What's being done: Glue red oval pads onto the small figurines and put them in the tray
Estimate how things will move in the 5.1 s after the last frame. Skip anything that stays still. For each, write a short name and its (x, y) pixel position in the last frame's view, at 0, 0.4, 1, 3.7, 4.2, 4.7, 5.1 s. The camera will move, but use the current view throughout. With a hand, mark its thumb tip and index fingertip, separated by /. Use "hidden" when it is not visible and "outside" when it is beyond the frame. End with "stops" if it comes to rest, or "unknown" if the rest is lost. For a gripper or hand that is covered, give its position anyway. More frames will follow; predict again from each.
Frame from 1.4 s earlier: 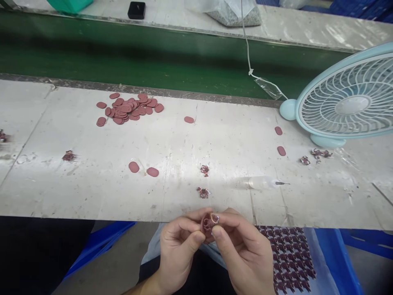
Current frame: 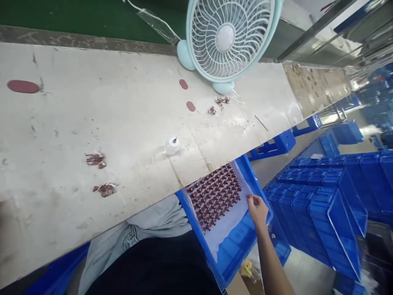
small red figurine: (106, 189) (106, 189) (106, 189) (106, 189) (106, 189) (101, 201) (90, 233)
clear glue bottle: (171, 147) (171, 147) (171, 147) hidden (153, 147) stops
right hand: (249, 193)/(250, 194) (241, 194)/(243, 192) (229, 178)/(219, 180) unknown

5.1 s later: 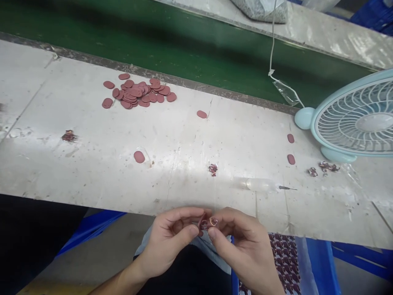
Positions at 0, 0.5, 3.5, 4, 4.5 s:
red oval pad: (203, 223) (209, 221) outside outside hidden
small red figurine: (211, 223) (214, 221) outside outside hidden
red oval pad: (139, 157) (139, 157) hidden hidden (153, 172)
left hand: (198, 226)/(203, 213) (203, 222)/(204, 230) unknown
right hand: (209, 228)/(209, 228) (214, 227)/(215, 226) outside outside (297, 240)/(253, 240)

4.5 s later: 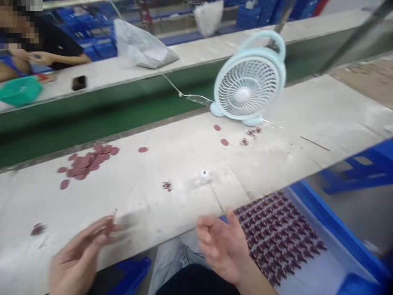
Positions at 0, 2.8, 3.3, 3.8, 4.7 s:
red oval pad: (114, 218) (162, 223) (161, 224) (144, 230) (139, 235)
small red figurine: (167, 186) (167, 186) (167, 186) (167, 186) (157, 229)
clear glue bottle: (203, 177) hidden (198, 201) (196, 181) (196, 181)
left hand: (111, 231)/(105, 223) (162, 229)/(163, 217) (161, 228)/(162, 216) (140, 233)/(143, 221) (137, 238)/(139, 224)

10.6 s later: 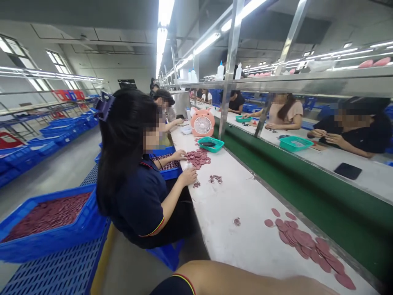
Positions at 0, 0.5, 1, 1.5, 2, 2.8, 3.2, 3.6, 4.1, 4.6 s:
pile of red oval pads: (307, 243) (307, 243) (307, 243) (313, 247) (325, 263) outside outside outside outside outside

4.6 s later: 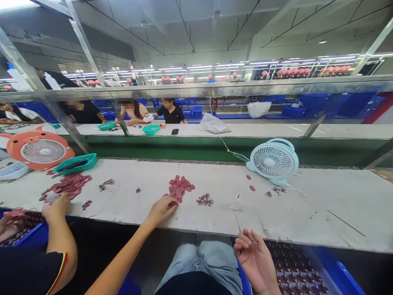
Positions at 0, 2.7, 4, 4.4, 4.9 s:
clear glue bottle: (235, 204) hidden (219, 191) stops
small red figurine: hidden hidden (210, 212) (211, 212) (202, 214)
left hand: (178, 204)/(177, 203) (198, 212)/(202, 210) (191, 213)/(195, 210) (195, 214)/(197, 209) (198, 218)/(197, 215)

